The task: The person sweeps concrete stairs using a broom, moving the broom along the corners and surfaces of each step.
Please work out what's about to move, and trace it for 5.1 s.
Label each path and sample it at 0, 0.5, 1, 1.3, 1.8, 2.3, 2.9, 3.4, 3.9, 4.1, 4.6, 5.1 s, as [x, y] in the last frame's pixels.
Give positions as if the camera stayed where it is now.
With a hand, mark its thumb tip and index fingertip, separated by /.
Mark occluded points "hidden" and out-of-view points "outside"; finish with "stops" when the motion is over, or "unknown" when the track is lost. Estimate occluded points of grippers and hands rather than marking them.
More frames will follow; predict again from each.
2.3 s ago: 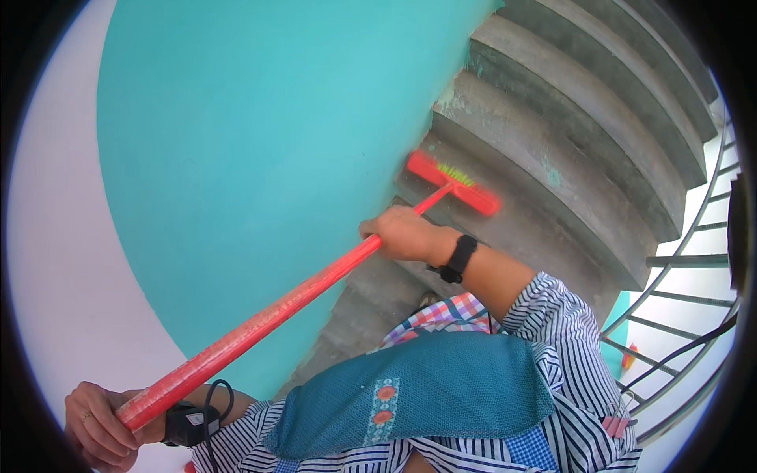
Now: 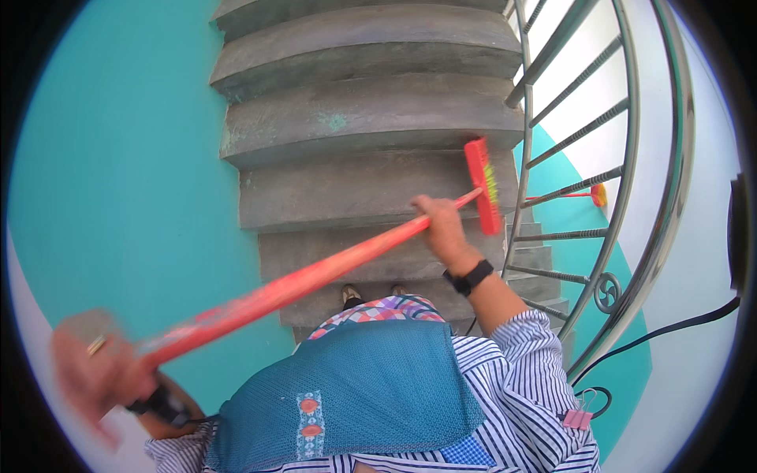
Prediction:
red broom with red and green bristles: [367, 251] [348, 259] [331, 198] [401, 188] [414, 219] [350, 232] [379, 213] [406, 164] [367, 226] [360, 226] [197, 321] [297, 290]
left hand: [109, 403]/[120, 417] outside unknown
right hand: [415, 219]/[411, 209] [357, 240]/[353, 237] [360, 171]/[355, 168] [417, 168]/[417, 171] [423, 205]/[422, 204] [368, 215]/[365, 211] [429, 180]/[424, 168] [432, 158]/[427, 149] [417, 186]/[410, 173] [414, 179]/[408, 175] [225, 292]/[224, 291] [372, 241]/[370, 238]

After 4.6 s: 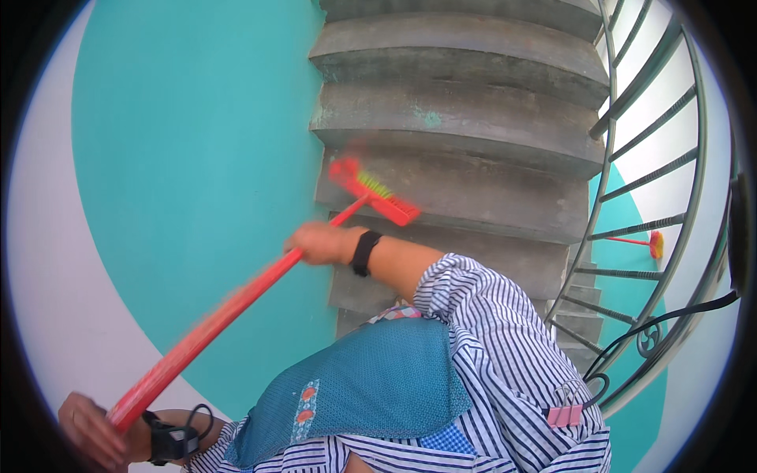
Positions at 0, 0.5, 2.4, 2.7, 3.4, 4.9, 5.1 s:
red broom with red and green bristles: [274, 272] [384, 264] [563, 246] [559, 292] [554, 202] [519, 301] [519, 311]
right hand: [299, 256]/[297, 255] [453, 237]/[452, 233] [543, 222]/[552, 210] [522, 260]/[524, 253] [545, 179]/[547, 165] [507, 288]/[510, 281] [505, 309]/[507, 304]

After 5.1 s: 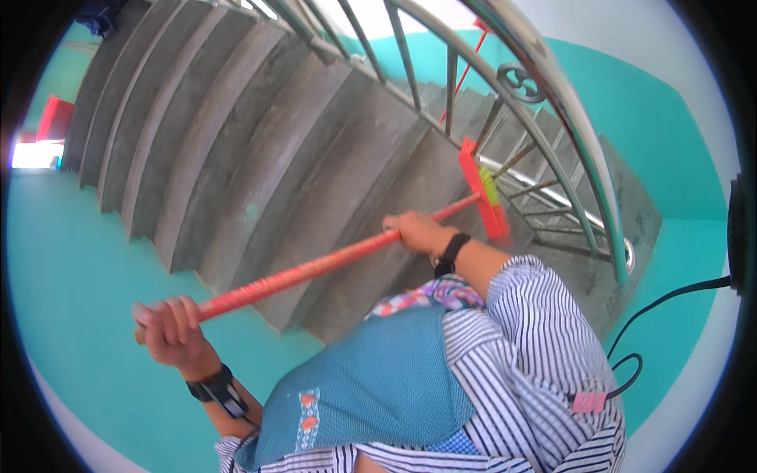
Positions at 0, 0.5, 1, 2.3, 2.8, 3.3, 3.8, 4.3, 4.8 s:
red broom with red and green bristles: [347, 255] [372, 247] [371, 280] [393, 272] [328, 281] [278, 234] [468, 278] [446, 253] [382, 249]
left hand: [149, 315]/[154, 323] [185, 337]/[184, 345] [134, 365]/[133, 373] [140, 265]/[131, 276] [98, 257]/[99, 234] [101, 428]/[95, 424] [340, 238]/[350, 244] [232, 240]/[247, 241] [103, 285]/[103, 260]
right hand: [399, 238]/[395, 235] [399, 223]/[396, 220] [402, 270]/[398, 266] [438, 272]/[439, 265] [387, 287]/[388, 279] [214, 330]/[209, 321] [519, 286]/[519, 284] [486, 252]/[487, 249] [417, 247]/[415, 243]

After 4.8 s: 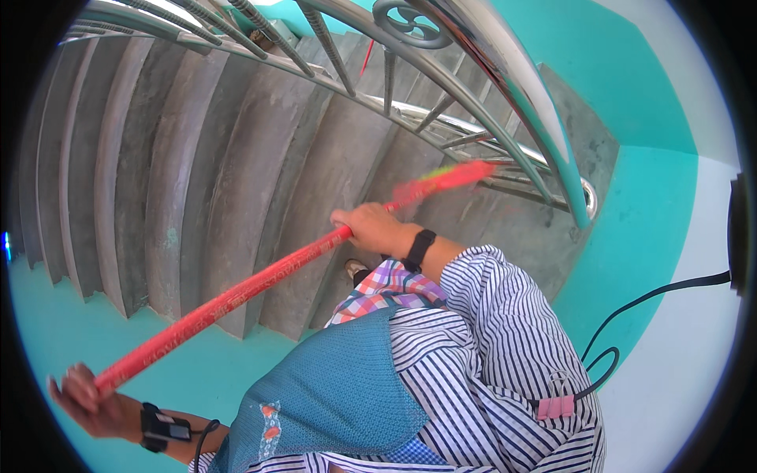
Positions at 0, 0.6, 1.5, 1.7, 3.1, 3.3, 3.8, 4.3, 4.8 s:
red broom with red and green bristles: [302, 257] [362, 278] [343, 314] [349, 294] [339, 303] [340, 296] [376, 299] [357, 402] [354, 429]
left hand: [65, 391]/[54, 368] [177, 326]/[183, 341] [242, 469]/[253, 471] [251, 413]/[265, 418] [322, 391]/[326, 384] [328, 386]/[327, 379] [397, 392]/[392, 385] outside outside
right hand: [348, 231]/[344, 227] [421, 263]/[422, 258] [381, 227]/[383, 226] [393, 232]/[393, 231] [347, 235]/[346, 233] [348, 240]/[347, 238] [374, 277]/[374, 276] [348, 358]/[346, 357] [337, 371]/[335, 368]

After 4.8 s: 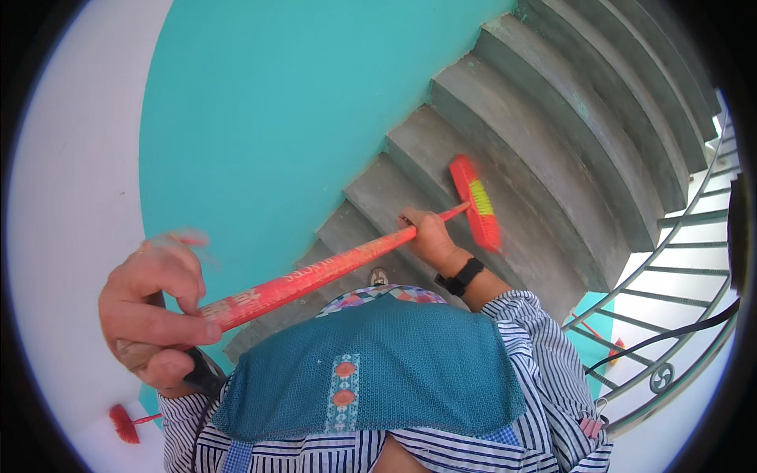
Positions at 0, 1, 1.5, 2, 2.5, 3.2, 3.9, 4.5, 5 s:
red broom with red and green bristles: [361, 254] [344, 170] [337, 138] [316, 131] [304, 174] [309, 144] [312, 168] [329, 176] [324, 250]
left hand: [207, 374]/[212, 336] [151, 249]/[171, 280] [129, 170]/[144, 220] [87, 143]/[104, 193] [80, 327]/[99, 329] [142, 165]/[156, 202] [101, 272]/[113, 287] [163, 268]/[169, 293] outside
right hand: [403, 225]/[408, 224] [370, 156]/[371, 155] [367, 138]/[370, 137] [367, 133]/[369, 131] [357, 151]/[359, 149] [362, 133]/[365, 133] [370, 149]/[371, 147] [387, 151]/[388, 149] [360, 226]/[356, 220]

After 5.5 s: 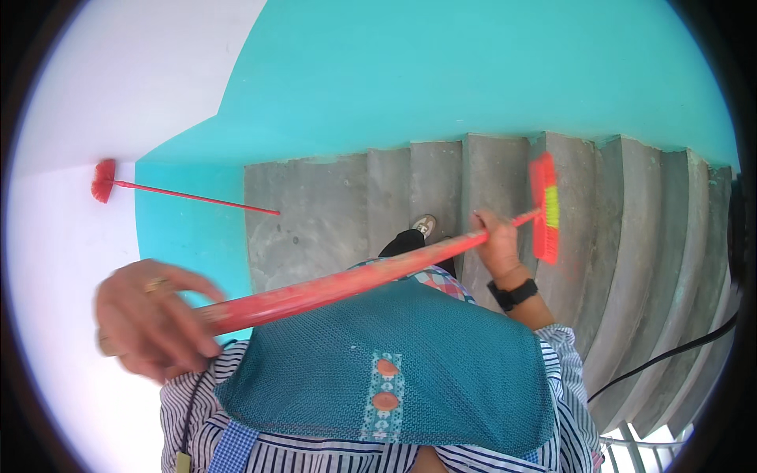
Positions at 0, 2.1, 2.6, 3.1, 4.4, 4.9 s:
red broom with red and green bristles: [402, 265] [409, 253] [464, 332] [497, 343] [440, 302] [416, 170]
right hand: [473, 222]/[476, 219] [431, 271]/[433, 275] [471, 329]/[469, 331] [495, 328]/[492, 331] [465, 291]/[468, 293] [471, 176]/[476, 172]

